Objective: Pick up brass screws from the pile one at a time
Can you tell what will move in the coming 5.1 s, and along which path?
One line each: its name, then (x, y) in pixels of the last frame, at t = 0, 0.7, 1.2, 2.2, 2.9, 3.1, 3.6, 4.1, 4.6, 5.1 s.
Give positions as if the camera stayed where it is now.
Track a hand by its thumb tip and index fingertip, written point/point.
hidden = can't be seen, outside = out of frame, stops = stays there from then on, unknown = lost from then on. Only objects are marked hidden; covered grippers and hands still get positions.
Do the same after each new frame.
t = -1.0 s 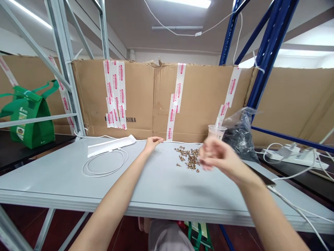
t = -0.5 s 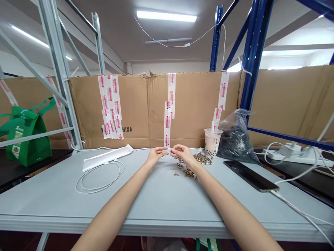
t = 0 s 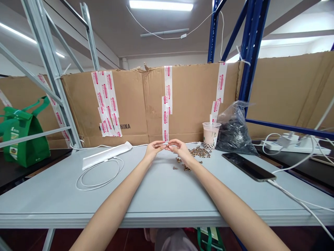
left hand: (166, 146)/(165, 142) (167, 146)/(166, 145) (164, 144)/(162, 144) (161, 143)/(160, 143) (162, 143)/(161, 144) (164, 144)/(162, 145) (168, 146)/(166, 143) (170, 148)/(169, 147) stops
right hand: (168, 147)/(169, 143) (168, 148)/(169, 145) (169, 145)/(170, 145) (165, 154)/(165, 153) (171, 148)/(175, 155) (169, 150)/(166, 146) (168, 147)/(168, 154) (169, 146)/(174, 155) (171, 144)/(169, 153) (170, 147)/(170, 151)

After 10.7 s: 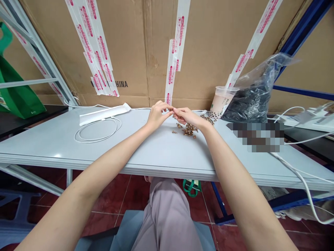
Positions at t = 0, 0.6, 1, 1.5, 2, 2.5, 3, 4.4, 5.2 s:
brass screw: (174, 132) (174, 132) (174, 132) (174, 132) (174, 132) (174, 132) hidden (173, 132) (164, 115)
left hand: (175, 111)/(175, 111) (174, 115)/(173, 109) (164, 125)/(164, 114) (166, 157)/(177, 145) (193, 228)/(204, 216) (141, 112)/(141, 111) (142, 117)/(143, 114) (159, 115)/(158, 118) (162, 116)/(163, 118)
right hand: (174, 107)/(179, 118) (172, 112)/(175, 120) (181, 115)/(180, 114) (181, 113)/(179, 111) (179, 114)/(178, 115) (176, 123)/(173, 124) (174, 124)/(172, 125) (176, 132)/(174, 134) (166, 115)/(165, 116)

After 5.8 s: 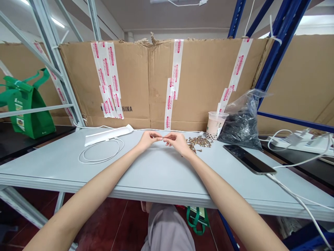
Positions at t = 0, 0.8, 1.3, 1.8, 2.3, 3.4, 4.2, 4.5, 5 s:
left hand: (163, 139)/(162, 139) (164, 138)/(164, 138) (166, 139)/(165, 138) (166, 140)/(166, 139) (167, 139)/(167, 138) (167, 141)/(167, 140) (152, 141)/(153, 138) (147, 141)/(147, 140) (144, 143)/(145, 143)
right hand: (163, 140)/(164, 140) (165, 138)/(164, 141) (166, 136)/(167, 143) (166, 136)/(167, 144) (167, 136)/(167, 144) (167, 137)/(171, 145) (177, 144)/(179, 142) (182, 149)/(182, 146) (185, 156)/(181, 155)

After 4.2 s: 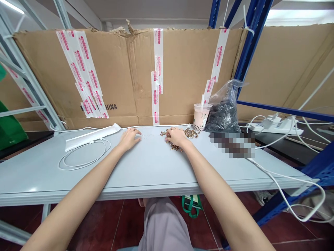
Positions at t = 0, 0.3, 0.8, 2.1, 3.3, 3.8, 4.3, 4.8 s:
brass screw: hidden hidden (169, 147) (154, 139) (154, 135) (153, 134) stops
left hand: (141, 138)/(141, 135) (136, 139)/(136, 137) (133, 140)/(134, 141) (153, 139)/(153, 139) (154, 134)/(154, 134) stops
right hand: (166, 138)/(168, 136) (171, 142)/(171, 140) (174, 149)/(171, 148) (154, 139)/(154, 141) (154, 134)/(154, 136) (152, 134)/(153, 137) (153, 136)/(153, 139) (153, 134)/(153, 140)

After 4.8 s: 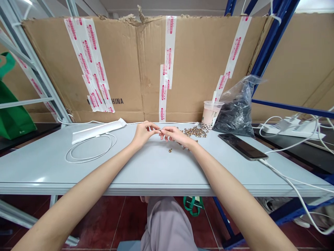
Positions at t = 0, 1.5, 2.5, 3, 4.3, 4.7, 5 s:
brass screw: (170, 151) (170, 151) (170, 151) (170, 151) (164, 148) (162, 140) (161, 134)
left hand: (161, 131)/(159, 130) (161, 131)/(160, 131) (162, 130)/(161, 130) (162, 132)/(161, 131) (139, 135)/(140, 133) (139, 135)/(140, 137) (144, 130)/(144, 132)
right hand: (161, 131)/(160, 137) (161, 130)/(163, 137) (161, 129)/(164, 136) (161, 129)/(165, 137) (165, 150)/(165, 149) (161, 141)/(162, 139) (161, 135)/(159, 134)

